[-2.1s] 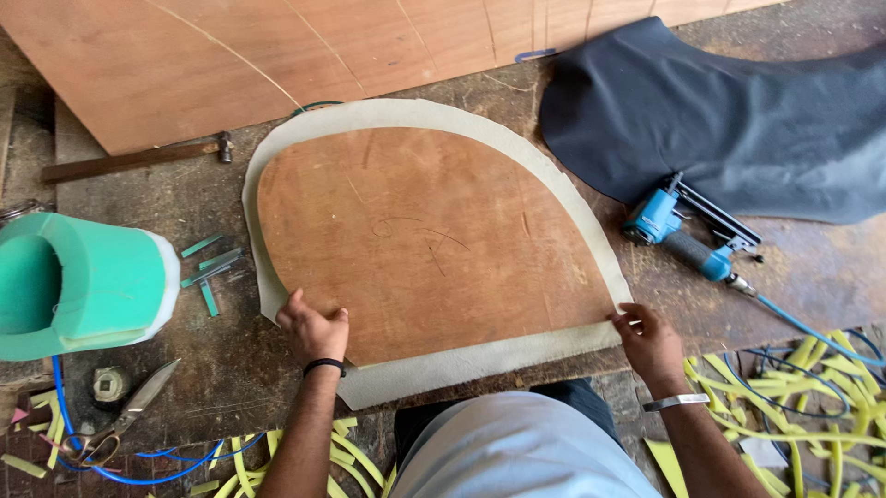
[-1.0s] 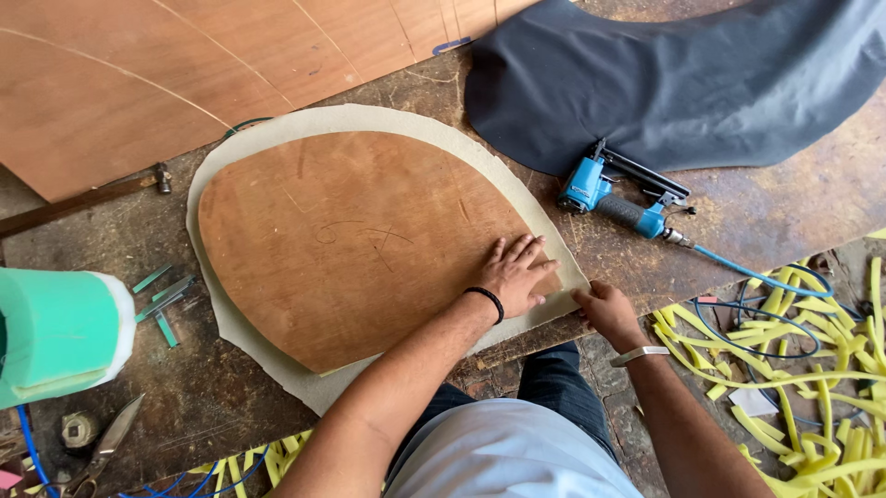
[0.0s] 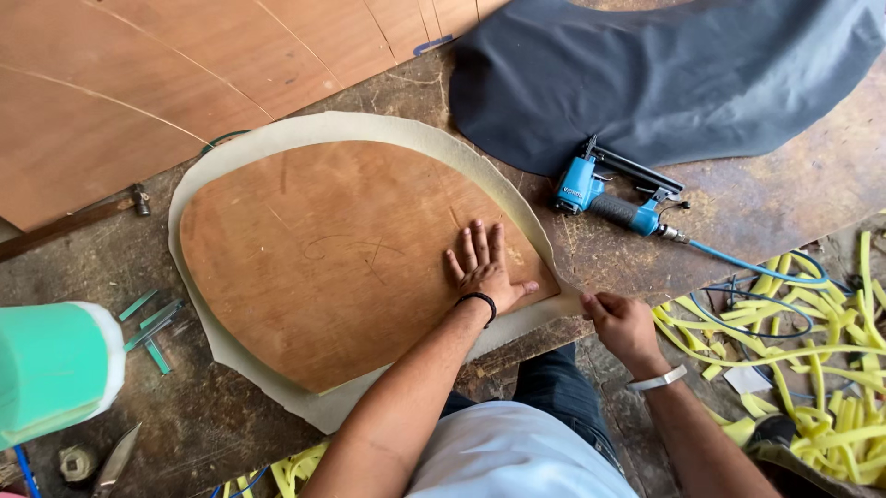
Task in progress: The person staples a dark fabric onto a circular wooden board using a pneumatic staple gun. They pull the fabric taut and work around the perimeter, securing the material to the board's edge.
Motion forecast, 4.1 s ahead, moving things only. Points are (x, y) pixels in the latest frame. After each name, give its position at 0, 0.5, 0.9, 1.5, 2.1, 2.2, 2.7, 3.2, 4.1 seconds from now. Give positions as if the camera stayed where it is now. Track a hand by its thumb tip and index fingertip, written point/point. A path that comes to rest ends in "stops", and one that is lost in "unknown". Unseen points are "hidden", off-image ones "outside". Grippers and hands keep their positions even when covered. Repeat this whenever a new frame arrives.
rounded wooden board: (357, 259) (361, 246) (352, 244) (336, 252) (343, 249) (343, 249) (343, 249) (350, 248) (407, 264)
dark fabric cover with cream backing: (543, 313) (553, 300) (550, 299) (530, 313) (539, 291) (539, 284) (522, 313) (422, 365) (329, 142)
blue pneumatic staple gun: (613, 191) (613, 191) (613, 191) (613, 191) (611, 197) (604, 205) (579, 291) (578, 284) (380, 262)
left hand: (538, 285)/(497, 220) (533, 286)/(553, 251) (524, 285)/(551, 268) (544, 297)/(521, 235) (524, 268)/(521, 242) (522, 268)/(522, 242) (521, 266)/(524, 236) (278, 269)/(201, 268) (295, 262)/(248, 246)
right hand: (586, 295)/(586, 304) (594, 282)/(583, 299) (589, 279)/(583, 295) (528, 275)/(528, 286) (597, 234)/(614, 179) (608, 245)/(623, 207) (591, 323)/(607, 320) (576, 311)/(592, 321) (395, 301)/(404, 250)

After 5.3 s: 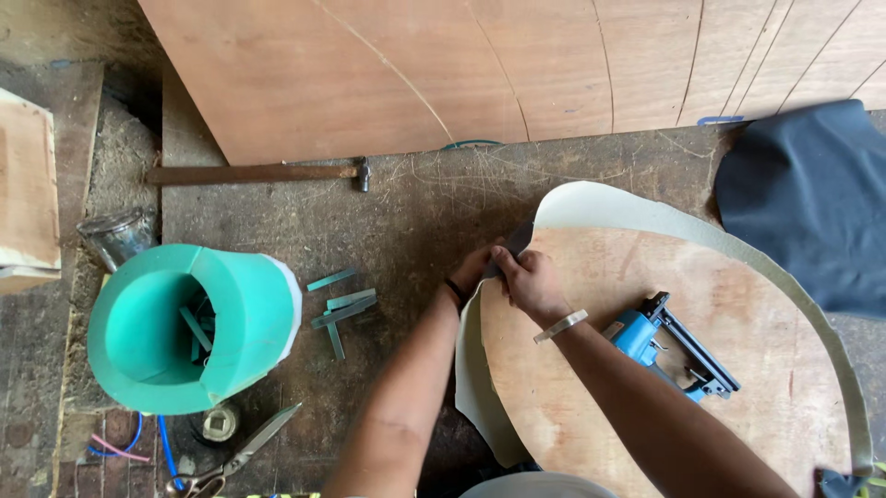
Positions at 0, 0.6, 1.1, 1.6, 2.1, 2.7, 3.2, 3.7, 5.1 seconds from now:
rounded wooden board: (658, 367) (654, 363) (650, 361) (643, 359) (649, 354) (647, 356) (635, 354) (629, 346) (609, 314)
dark fabric cover with cream backing: (515, 242) (514, 240) (507, 237) (502, 227) (521, 218) (525, 229) (523, 222) (517, 213) (476, 405)
blue pneumatic staple gun: (664, 349) (664, 349) (631, 334) (521, 269) (623, 307) (631, 318) (595, 279) (560, 255) (722, 351)
left hand: (494, 239)/(512, 255) (509, 270)/(506, 266) (506, 266)/(491, 257) (510, 269)/(490, 254) (519, 248)/(502, 230) (487, 232)/(522, 236) (518, 251)/(504, 245) (524, 257)/(510, 251) (512, 444)/(501, 457)
right hand: (495, 250)/(505, 286) (553, 305)/(551, 294) (629, 377)/(647, 325) (535, 301)/(541, 300) (617, 341)/(629, 339) (632, 361)/(643, 370) (606, 322)/(618, 327) (573, 299)/(588, 297) (638, 406)/(636, 390)

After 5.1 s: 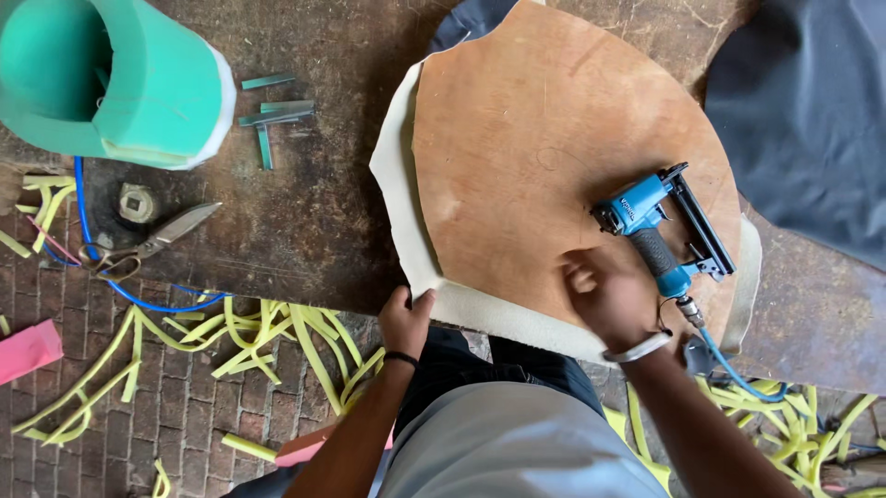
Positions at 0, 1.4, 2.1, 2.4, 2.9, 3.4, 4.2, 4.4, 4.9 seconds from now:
rounded wooden board: (565, 173) (586, 177) (575, 182) (573, 181) (599, 197) (636, 200) (684, 219) (664, 217) (650, 212)
dark fabric cover with cream backing: (413, 249) (464, 230) (445, 202) (445, 198) (440, 223) (478, 255) (706, 339) (693, 352) (685, 357)
blue pneumatic staple gun: (662, 228) (669, 210) (507, 261) (505, 260) (813, 274) (842, 323) stops
left hand: (436, 291)/(424, 301) (489, 258)/(483, 246) (489, 261)/(444, 218) (489, 259)/(441, 214) (470, 265)/(430, 224) (700, 354)/(723, 308) (675, 352)/(721, 324) (666, 345)/(714, 327) (687, 341)/(719, 322)
right hand: (562, 269)/(565, 255) (628, 250)/(671, 218) (519, 288)/(534, 278) (518, 284)/(531, 274) (774, 300)/(813, 275) (689, 368)/(675, 369) (677, 341)/(666, 349) (676, 339)/(667, 342) (771, 334)/(835, 321)

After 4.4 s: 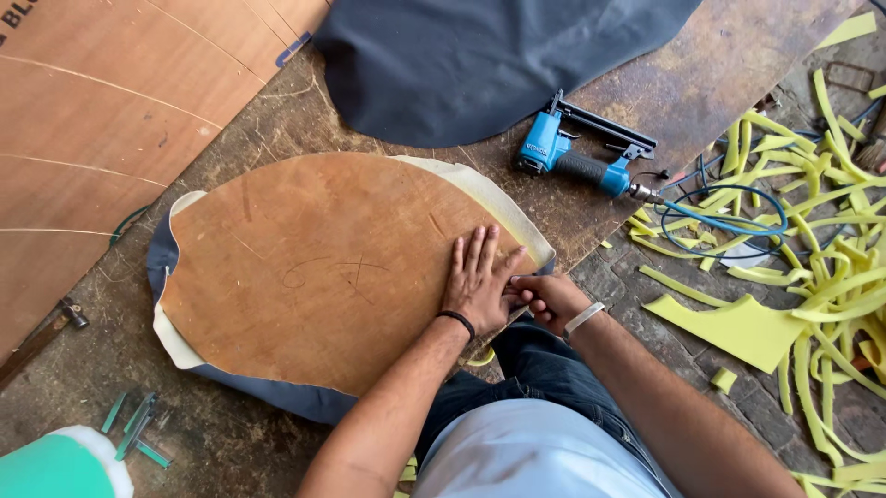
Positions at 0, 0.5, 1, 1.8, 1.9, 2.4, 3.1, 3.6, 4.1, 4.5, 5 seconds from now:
rounded wooden board: (336, 270) (329, 273) (327, 271) (329, 266) (320, 264) (323, 266) (306, 273) (294, 273) (289, 277) (293, 277) (298, 280)
dark fabric cover with cream backing: (533, 270) (527, 282) (529, 279) (530, 282) (527, 279) (508, 302) (493, 303) stops
blue pneumatic staple gun: (581, 149) (567, 141) (590, 263) (597, 232) (582, 185) (601, 178) (601, 178) (601, 178) (579, 167) (541, 288) (541, 286)
left hand: (508, 289)/(519, 241) (513, 272)/(516, 235) (513, 266)/(515, 229) (515, 267)/(510, 221) (529, 271)/(527, 232) (546, 272)/(546, 272) (531, 265)/(520, 264) (525, 274)/(517, 272) (478, 288)/(496, 284) stops
right hand: (517, 272)/(512, 282) (564, 194)/(578, 141) (594, 304)/(594, 287) (588, 266)/(601, 232) (573, 221)/(593, 171) (539, 290)/(539, 278) (525, 282)/(530, 276) (520, 289)/(521, 284) (584, 211)/(591, 158) (573, 307)/(573, 288) (580, 297)/(569, 277)

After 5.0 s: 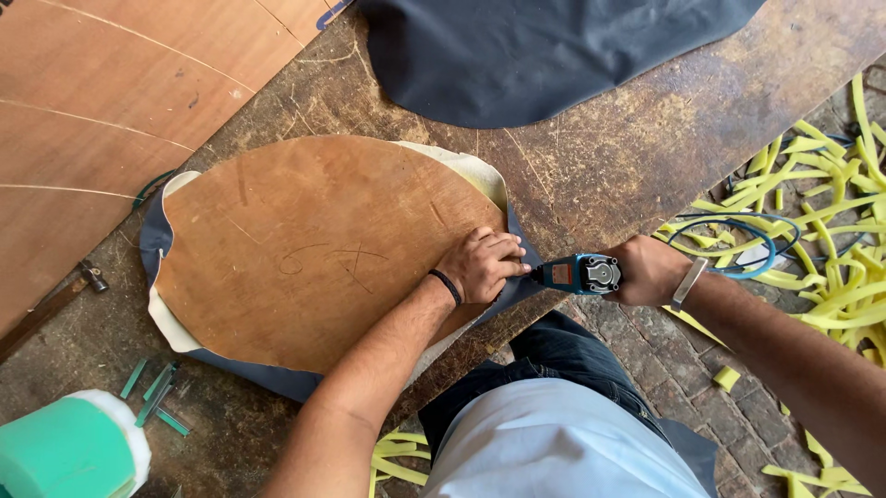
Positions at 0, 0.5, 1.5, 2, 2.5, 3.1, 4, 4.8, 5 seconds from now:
rounded wooden board: (325, 253) (329, 269) (345, 246) (338, 316) (292, 396) (302, 368) (329, 319) (286, 360) (285, 365)
dark fabric cover with cream backing: (515, 284) (510, 297) (118, 392) (210, 217) (200, 374) (239, 283) (252, 275) (219, 294) (229, 295)
blue pneumatic staple gun: (581, 274) (563, 169) (523, 299) (523, 299) (523, 299) (523, 299) (588, 143) (318, 290) (346, 315)
left hand: (505, 272)/(523, 271) (353, 342)/(349, 317) (132, 446)/(181, 378) (112, 321)/(183, 266) (157, 321)/(198, 282) (201, 236)/(224, 179) (267, 286)/(261, 223) (109, 296)/(207, 256) (159, 320)/(205, 259)
right hand: (608, 289)/(597, 268) (578, 190)/(571, 140) (537, 45)/(536, 41) (436, 33)/(436, 21) (195, 196)/(225, 250) (243, 233)/(259, 263) (581, 187)/(602, 125) (357, 332)/(333, 308) (373, 347)/(368, 329)

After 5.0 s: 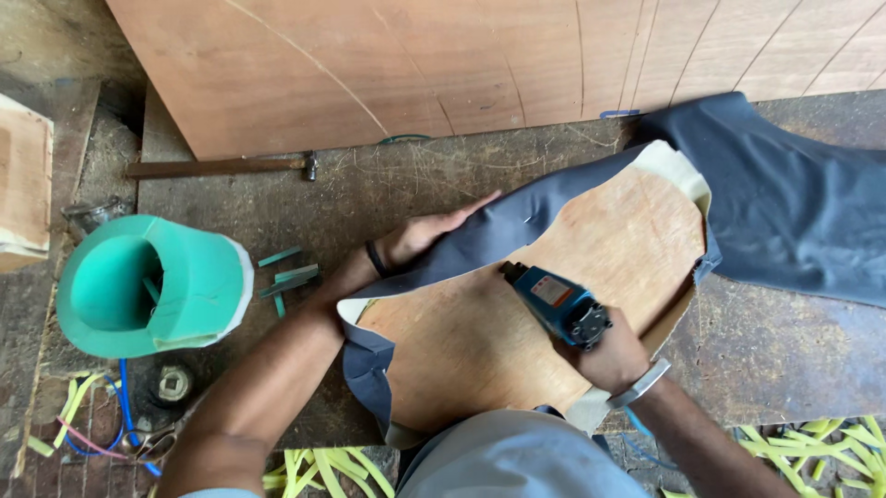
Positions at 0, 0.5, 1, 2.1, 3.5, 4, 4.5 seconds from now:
rounded wooden board: (512, 307) (524, 292) (526, 293) (532, 289) (537, 279) (556, 261) (555, 287)
dark fabric cover with cream backing: (491, 232) (514, 213) (502, 224) (486, 231) (457, 216) (443, 221) (419, 263)
blue pneumatic staple gun: (558, 304) (557, 287) (557, 279) (519, 304) (523, 271) (494, 259) (494, 259)
left hand: (461, 215)/(494, 198) (487, 266)/(483, 203) (509, 195)/(482, 211) (459, 265)/(464, 211) (368, 226)/(407, 239) (379, 235)/(419, 244) (408, 288)/(407, 267)
right hand: (553, 341)/(553, 326) (548, 326)/(553, 302) (553, 318)/(562, 310) (533, 337)/(542, 324) (496, 301)/(505, 277) (383, 248)/(399, 268) (413, 281)/(435, 294)

